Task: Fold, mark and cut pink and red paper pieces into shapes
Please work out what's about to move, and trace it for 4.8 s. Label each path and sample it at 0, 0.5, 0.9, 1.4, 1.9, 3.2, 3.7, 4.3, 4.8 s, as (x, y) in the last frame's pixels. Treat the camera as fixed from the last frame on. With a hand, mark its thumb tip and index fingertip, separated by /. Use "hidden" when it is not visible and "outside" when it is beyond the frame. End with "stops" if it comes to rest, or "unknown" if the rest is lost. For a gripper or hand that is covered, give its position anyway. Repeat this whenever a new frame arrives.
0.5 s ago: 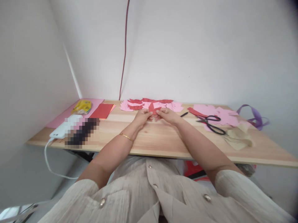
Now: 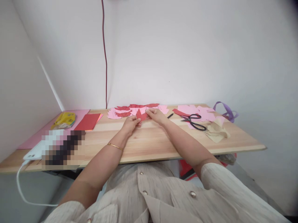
folded red paper piece: (142, 115) (142, 114) (142, 113) (142, 113) (143, 113) (143, 120) (143, 120) (142, 122) (143, 118)
right hand: (145, 111)/(147, 116) (145, 121)/(143, 120) (145, 118)/(144, 118) (144, 117)/(146, 116) (144, 117)/(147, 113) (142, 117)/(142, 115) (142, 117)/(141, 115) (143, 119)/(141, 118) (144, 118)/(141, 114)

